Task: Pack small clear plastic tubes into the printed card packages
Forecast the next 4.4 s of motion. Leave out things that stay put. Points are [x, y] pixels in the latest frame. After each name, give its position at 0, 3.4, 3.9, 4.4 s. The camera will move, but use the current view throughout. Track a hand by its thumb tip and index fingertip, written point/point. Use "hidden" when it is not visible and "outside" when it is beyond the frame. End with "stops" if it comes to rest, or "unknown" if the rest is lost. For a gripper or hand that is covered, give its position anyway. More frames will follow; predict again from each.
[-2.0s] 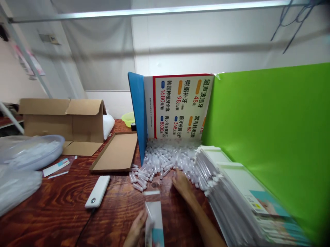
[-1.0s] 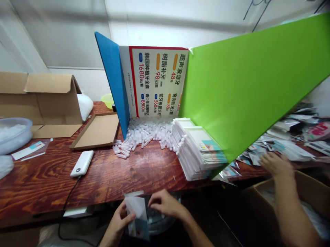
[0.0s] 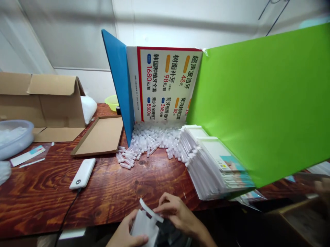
printed card package in clear sleeve: [144, 230] hidden [146, 193] [142, 202]
small clear plastic tube: hidden hidden [153, 176] [148, 185]
right hand: [162, 215]/[154, 214] [167, 161]/[164, 158] [154, 184]/[152, 184] [156, 188]/[152, 180]

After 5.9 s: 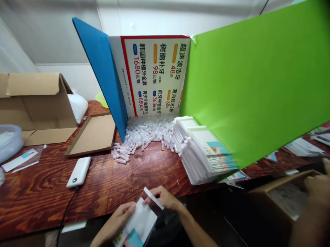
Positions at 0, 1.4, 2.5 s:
printed card package in clear sleeve: [138, 224] [143, 224] [167, 204]
left hand: [136, 204]/[139, 209] [145, 228]/[149, 208] unknown
right hand: [148, 200]/[147, 202] [157, 203]/[159, 193] [173, 208]/[172, 204]

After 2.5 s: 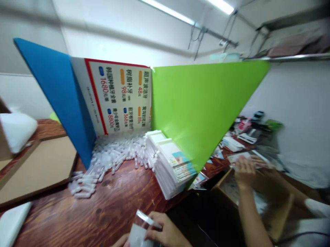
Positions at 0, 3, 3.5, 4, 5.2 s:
printed card package in clear sleeve: [140, 237] [102, 213] [90, 222] [74, 234] outside
right hand: [146, 239]/[146, 234] [113, 190]/[109, 193] [102, 182]/[101, 186] [111, 176]/[110, 175] unknown

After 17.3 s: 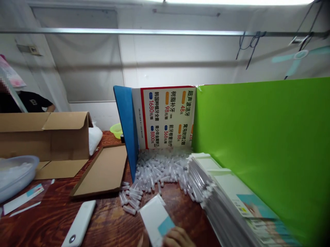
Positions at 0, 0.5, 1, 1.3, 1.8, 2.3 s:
printed card package in clear sleeve: hidden hidden [126, 236] [142, 222] stops
handful of clear plastic tubes: hidden [130, 215] [154, 207] [158, 212] [154, 230] [163, 231]

